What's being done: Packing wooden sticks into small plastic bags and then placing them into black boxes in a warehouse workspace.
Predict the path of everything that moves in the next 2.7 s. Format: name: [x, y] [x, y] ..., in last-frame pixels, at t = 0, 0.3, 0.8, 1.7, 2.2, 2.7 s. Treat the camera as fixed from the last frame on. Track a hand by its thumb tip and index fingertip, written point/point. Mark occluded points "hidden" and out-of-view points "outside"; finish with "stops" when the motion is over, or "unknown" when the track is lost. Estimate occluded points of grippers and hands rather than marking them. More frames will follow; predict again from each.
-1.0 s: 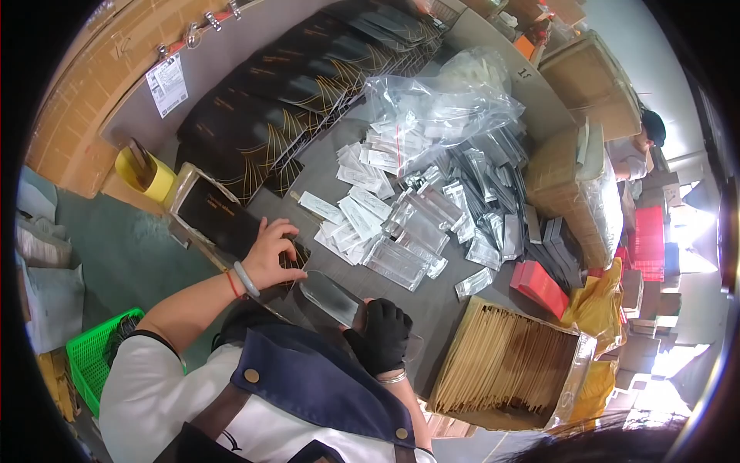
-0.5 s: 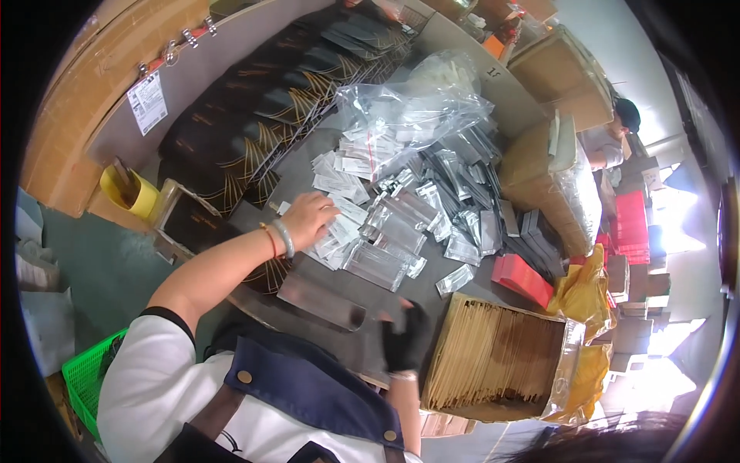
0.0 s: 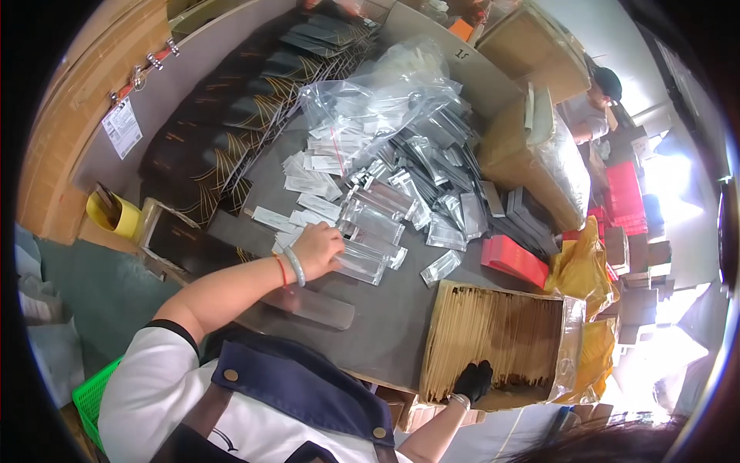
clear plastic bag: [310, 306] [310, 306] [310, 306] [305, 300] [316, 302] [295, 299]
small white packet: hidden [351, 272] [306, 305] hidden hidden hidden
wooden stick: hidden [497, 339] [331, 300] hidden hidden hidden
left hand: [334, 264]/[338, 250] [338, 270]/[348, 255] [282, 306]/[288, 279] [272, 286]/[280, 284] [265, 288]/[251, 275] [270, 253]/[270, 229]
right hand: [472, 364]/[479, 366] [479, 370]/[485, 371] [369, 331]/[369, 315] [317, 321]/[332, 295] [324, 327]/[343, 301] [296, 307]/[313, 278]

